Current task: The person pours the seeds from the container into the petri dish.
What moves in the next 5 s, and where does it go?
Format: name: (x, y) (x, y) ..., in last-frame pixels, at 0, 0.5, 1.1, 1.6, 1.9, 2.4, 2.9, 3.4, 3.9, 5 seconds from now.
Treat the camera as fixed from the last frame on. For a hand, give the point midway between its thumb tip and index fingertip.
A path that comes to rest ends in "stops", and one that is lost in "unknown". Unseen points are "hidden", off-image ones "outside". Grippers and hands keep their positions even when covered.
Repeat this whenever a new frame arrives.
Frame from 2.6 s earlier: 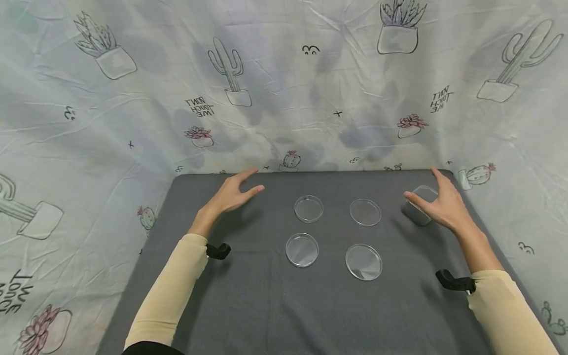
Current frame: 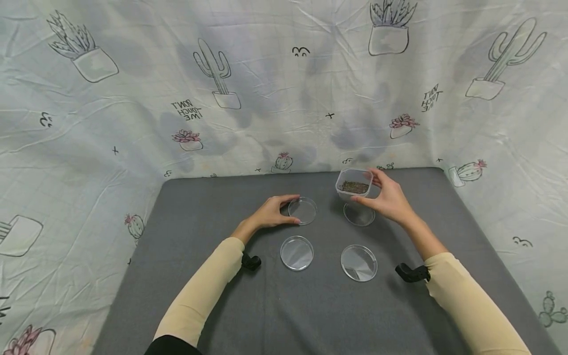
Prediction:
clear plastic seed container: (353, 185) (331, 186) (321, 189) (315, 188) (314, 188) (311, 191) (309, 193) (308, 192) stops
right hand: (359, 184) (335, 185) (322, 188) (316, 189) (314, 189) (311, 191) (310, 190) (305, 189) stops

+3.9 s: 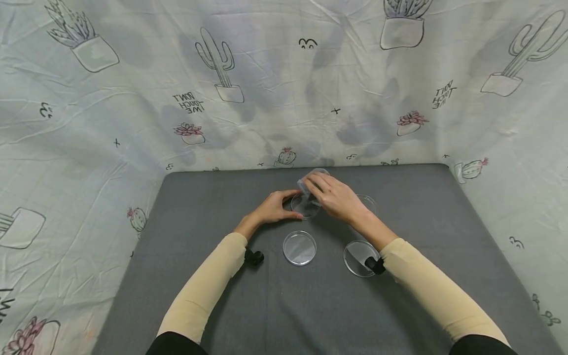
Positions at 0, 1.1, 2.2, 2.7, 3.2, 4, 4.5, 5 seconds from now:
clear plastic seed container: (312, 186) (312, 187) (318, 183) (345, 177) (390, 176) (419, 193) (420, 193) (420, 201)
right hand: (307, 187) (308, 189) (320, 182) (349, 176) (395, 175) (426, 191) (427, 196) (442, 203)

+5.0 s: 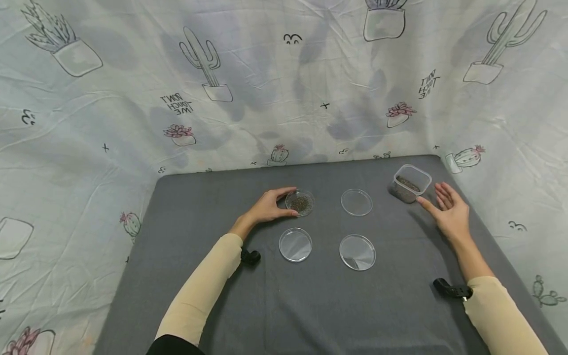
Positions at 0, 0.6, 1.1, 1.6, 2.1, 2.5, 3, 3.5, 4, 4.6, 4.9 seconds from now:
clear round petri dish lid: (357, 202) (357, 202) (357, 202) (357, 205) (356, 208) (353, 205) (351, 201) (354, 200) (334, 198) (319, 194) (309, 196)
right hand: (432, 190) (390, 195) (363, 200) (355, 203) (355, 206) unknown

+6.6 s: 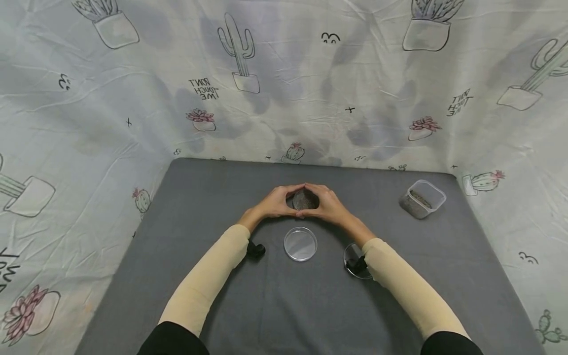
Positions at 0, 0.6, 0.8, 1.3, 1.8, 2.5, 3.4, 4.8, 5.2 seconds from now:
clear plastic seed container: (422, 199) (422, 199) (422, 199) (422, 199) (422, 199) (422, 199) (423, 196) (407, 193) (386, 199)
left hand: (302, 200) (302, 199) (302, 199) (302, 200) (299, 198) (288, 228) (294, 241) stops
right hand: (299, 200) (308, 191) (314, 194) (313, 198) (328, 194) (420, 199) (436, 202) (411, 199) (390, 206)

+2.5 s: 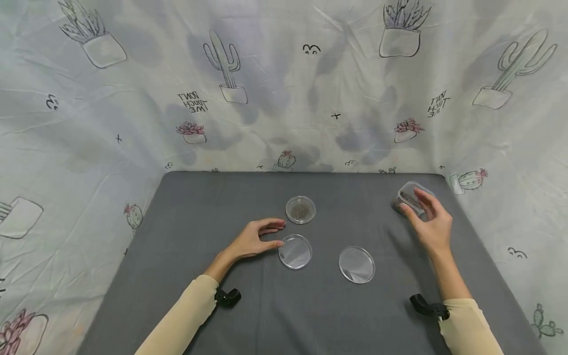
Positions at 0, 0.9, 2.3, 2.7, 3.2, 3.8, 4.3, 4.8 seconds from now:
clear plastic seed container: (414, 198) (413, 196) (397, 194) (377, 201) (352, 216) (326, 228) (313, 230) (309, 233)
left hand: (281, 234) (287, 246) stops
right hand: (408, 199) (425, 201) (400, 199) (380, 207) (357, 220) (331, 231) (320, 231) (315, 231)

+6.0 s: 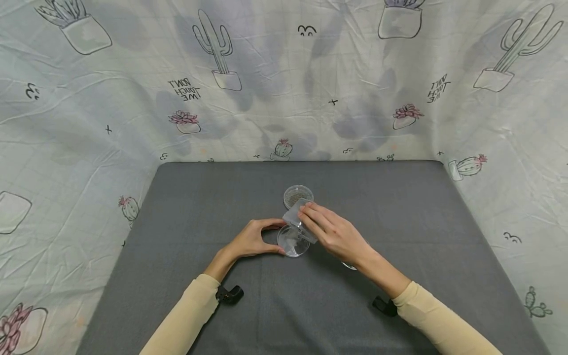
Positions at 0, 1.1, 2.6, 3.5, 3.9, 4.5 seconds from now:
clear plastic seed container: (302, 221) (301, 218) (326, 204) (386, 187) (392, 188) (393, 190)
right hand: (303, 220) (301, 220) (331, 206) (390, 191) (397, 190) (401, 196)

